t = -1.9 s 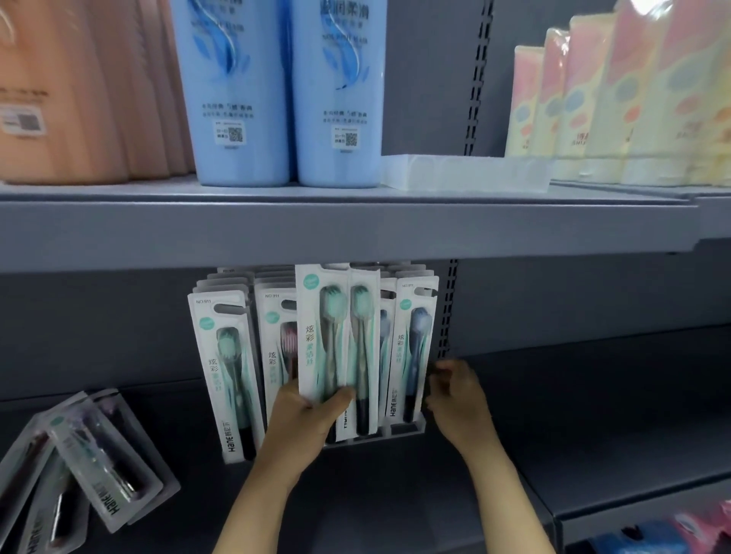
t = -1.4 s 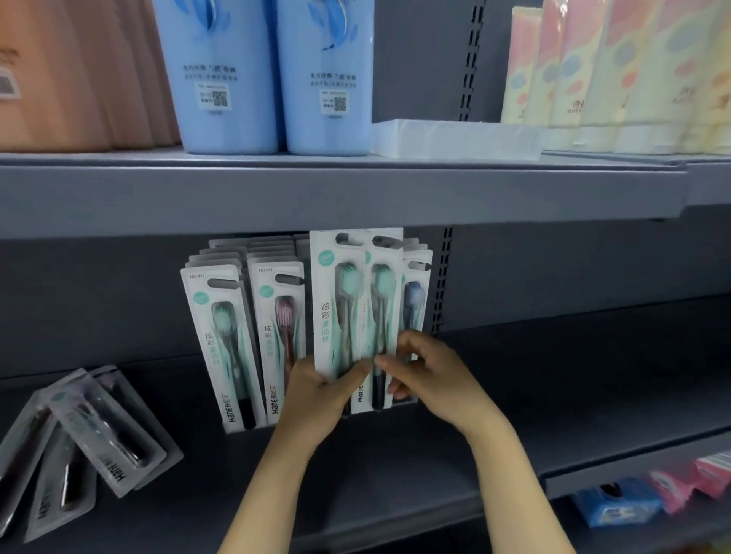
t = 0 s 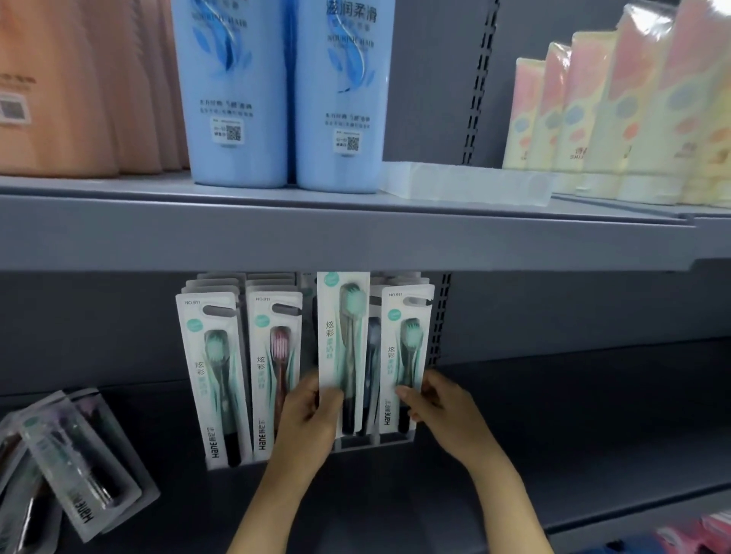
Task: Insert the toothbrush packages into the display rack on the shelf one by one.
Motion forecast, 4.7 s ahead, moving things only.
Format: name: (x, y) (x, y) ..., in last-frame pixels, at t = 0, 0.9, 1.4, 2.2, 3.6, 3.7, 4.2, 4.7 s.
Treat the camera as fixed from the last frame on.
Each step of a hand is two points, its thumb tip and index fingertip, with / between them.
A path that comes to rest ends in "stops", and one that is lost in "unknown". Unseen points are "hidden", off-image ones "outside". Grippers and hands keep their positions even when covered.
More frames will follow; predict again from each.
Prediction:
green toothbrush package: (345, 348) (350, 355) (357, 354) (355, 351) (368, 366) stops
left hand: (335, 388)/(346, 400) (349, 395)/(365, 384) (352, 395)/(354, 415) (350, 394)/(359, 394) (358, 405)/(349, 428) (359, 404)/(356, 424) (353, 406)/(343, 430) (271, 415)/(276, 431)
right hand: (397, 385)/(414, 397) (399, 390)/(406, 398) (399, 384)/(412, 398) (403, 380)/(410, 392) (403, 393)/(410, 404) (402, 391)/(409, 402) (396, 397)/(412, 382) (290, 468)/(293, 488)

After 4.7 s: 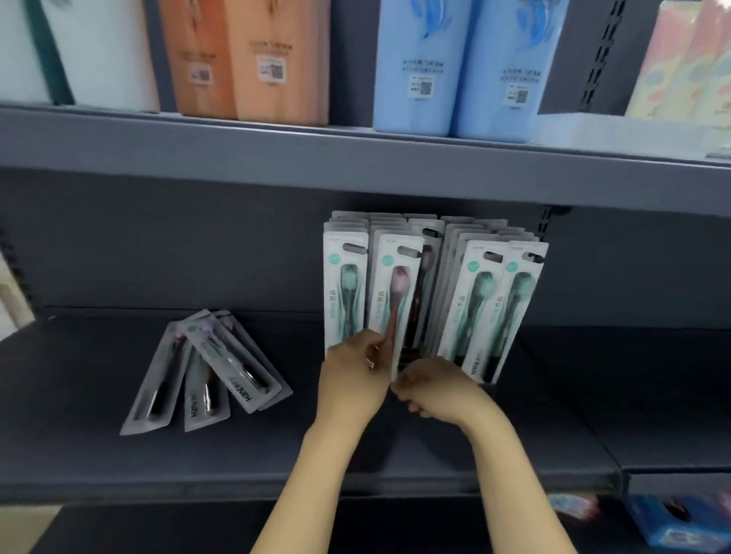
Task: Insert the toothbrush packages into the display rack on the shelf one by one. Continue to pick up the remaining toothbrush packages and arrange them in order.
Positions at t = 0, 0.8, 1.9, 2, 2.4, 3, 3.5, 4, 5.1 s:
purple toothbrush package: (232, 363) (210, 363) (245, 342) (243, 347) (226, 353) (205, 329) (206, 322) (212, 336) (324, 317)
pink toothbrush package: (260, 358) hidden (220, 371) (218, 375) (206, 363) (185, 342) (181, 339) (188, 354) (306, 331)
pink toothbrush package: (160, 377) (156, 350) (203, 350) (211, 350) (214, 327) (221, 285) (223, 277) (217, 277) (298, 324)
pink toothbrush package: (206, 386) (206, 386) (206, 386) (204, 413) (198, 410) (179, 399) (188, 401) (198, 417) (282, 339)
left hand: (383, 339)/(386, 352) (220, 380)/(153, 368) (211, 376)/(208, 387) (214, 361)/(209, 387) (204, 385)/(216, 394) (175, 331)/(233, 339) (240, 373)/(263, 353) (247, 412)/(276, 368) (334, 378)/(330, 333)
right hand: (394, 384)/(396, 400) (203, 383)/(268, 350) (230, 362)/(231, 367) (227, 367)/(230, 370) (209, 381)/(216, 379) (205, 374)/(214, 351) (214, 371)/(231, 342) (236, 385)/(245, 325) (286, 263)/(347, 206)

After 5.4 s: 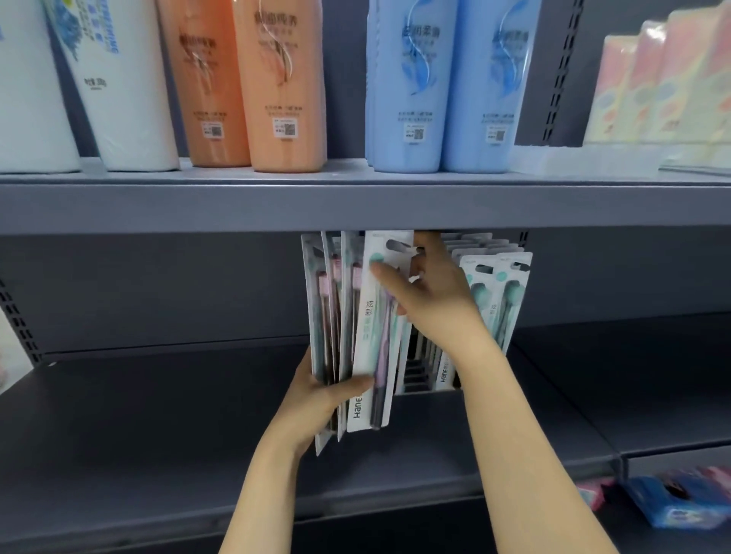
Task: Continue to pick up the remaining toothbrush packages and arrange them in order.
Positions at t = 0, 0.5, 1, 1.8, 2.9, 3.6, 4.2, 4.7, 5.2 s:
purple toothbrush package: (379, 329) (450, 312) (443, 300) (426, 303) (422, 309) (429, 319) hidden hidden hidden
pink toothbrush package: (348, 331) (328, 318) (323, 312) (318, 308) (349, 310) (401, 322) (439, 295) (439, 306) (432, 308)
pink toothbrush package: (332, 326) (308, 315) (302, 309) (297, 304) (315, 297) (362, 301) stops
pink toothbrush package: (318, 343) (299, 343) (291, 336) (291, 333) (323, 340) (357, 342) (350, 339) (354, 339) (351, 334)
left hand: (375, 385)/(363, 342) (361, 372)/(351, 344) (343, 357)/(335, 330) (341, 352)/(332, 327) (378, 362)/(376, 336) (402, 365)/(404, 336) (395, 344)/(394, 319) (395, 347)/(397, 330) (394, 343)/(394, 330)
right hand: (372, 259)/(394, 234) (466, 247)/(478, 239) (452, 243)/(451, 248) (419, 260)/(412, 234) (415, 265)/(423, 259) (391, 252)/(402, 240) (427, 228)/(425, 201) (425, 241)/(424, 227) (419, 248)/(420, 236)

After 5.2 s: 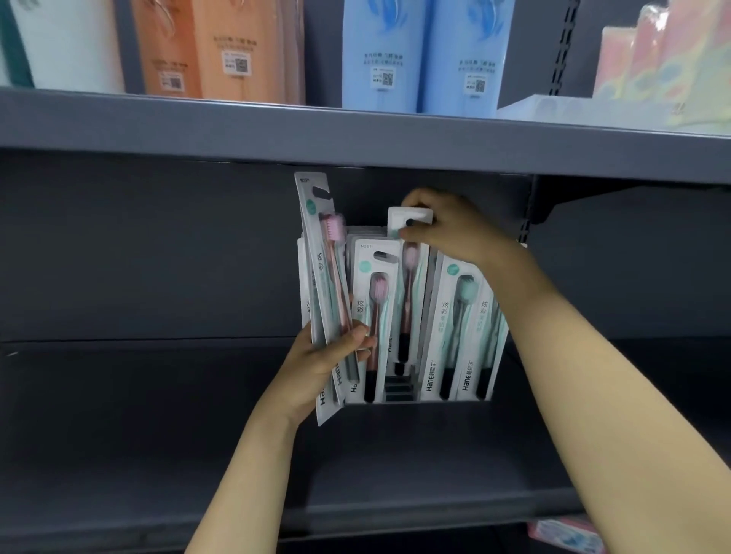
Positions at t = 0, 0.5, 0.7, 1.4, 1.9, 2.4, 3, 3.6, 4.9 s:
pink toothbrush package: (408, 291) (410, 303) (411, 302) (411, 299) (406, 313) (411, 314) (411, 314) hidden hidden
pink toothbrush package: (329, 280) (333, 283) (334, 281) (341, 280) (340, 281) (349, 285) (390, 296) (438, 284) (420, 314)
pink toothbrush package: (316, 320) (318, 315) (317, 313) (319, 308) (318, 310) (321, 312) (346, 310) (357, 319) (326, 316)
left hand: (364, 333)/(368, 321) (366, 332)/(369, 318) (366, 332)/(367, 311) (368, 330)/(368, 313) (370, 331)/(369, 320) (370, 336)/(375, 319) (387, 354)/(383, 332) (372, 334)/(383, 333) (359, 339)/(375, 336)
right hand: (400, 233)/(401, 220) (403, 242)/(401, 233) (407, 240)/(403, 234) (411, 237)/(405, 233) (401, 239)/(408, 253) (398, 201)/(412, 231) (379, 239)/(387, 228) (415, 233)/(455, 226) (402, 271)/(422, 258)

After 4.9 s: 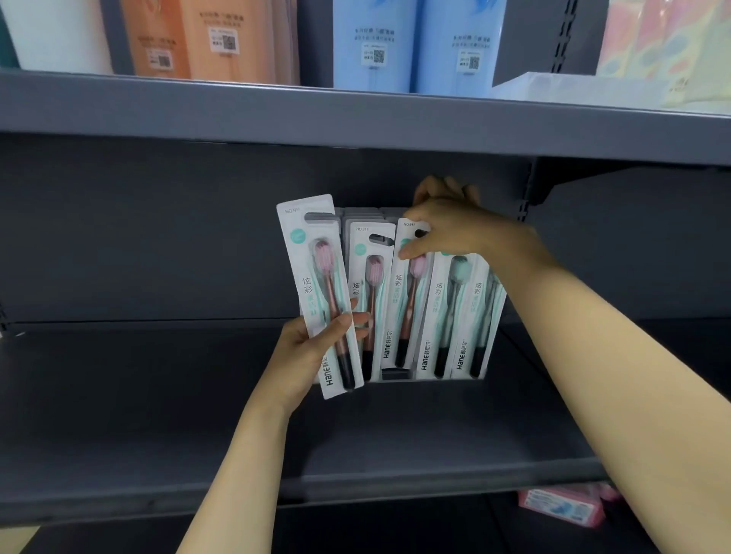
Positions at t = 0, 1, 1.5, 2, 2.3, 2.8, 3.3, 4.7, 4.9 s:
pink toothbrush package: (321, 297) (361, 295) (389, 300) (429, 274) (418, 283) (414, 291) stops
left hand: (354, 320)/(369, 317) (383, 313)/(382, 303) (403, 325)/(404, 320) (369, 311)/(367, 300) (319, 318)/(314, 314) (323, 328)/(303, 312) (319, 335)/(306, 314) (404, 303)/(396, 318) (436, 304)/(433, 314)
right hand: (397, 253)/(417, 240) (401, 201)/(394, 193) (391, 237)/(384, 217) (434, 206)/(452, 210) (417, 220)/(432, 218) (414, 242)/(420, 231) (413, 242)/(424, 233) (465, 267)/(462, 272) (484, 282)/(483, 283)

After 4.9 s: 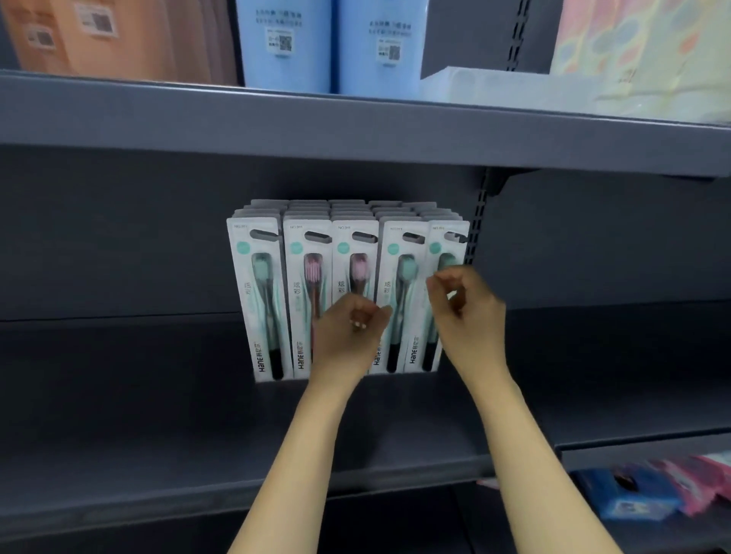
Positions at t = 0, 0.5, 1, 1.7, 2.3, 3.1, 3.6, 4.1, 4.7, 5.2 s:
green toothbrush package: (437, 295) (437, 295) (457, 286) (494, 254) (431, 275) (417, 284) (417, 293) (416, 297) stops
left hand: (386, 303)/(381, 314) (411, 326)/(412, 327) (403, 340)/(404, 344) (456, 300)/(428, 285) (413, 308)/(410, 298) (402, 314)/(399, 303) (399, 321)/(396, 306) (400, 326)/(395, 312) (401, 330)/(398, 317) (402, 331)/(399, 319)
right hand: (432, 280)/(431, 281) (423, 346)/(428, 328) (425, 349)/(428, 337) (437, 335)/(428, 312) (412, 336)/(418, 329) (393, 337)/(405, 340) (396, 335)/(411, 344) (397, 333)/(411, 345) (399, 334)/(404, 333) (401, 332)/(404, 334)

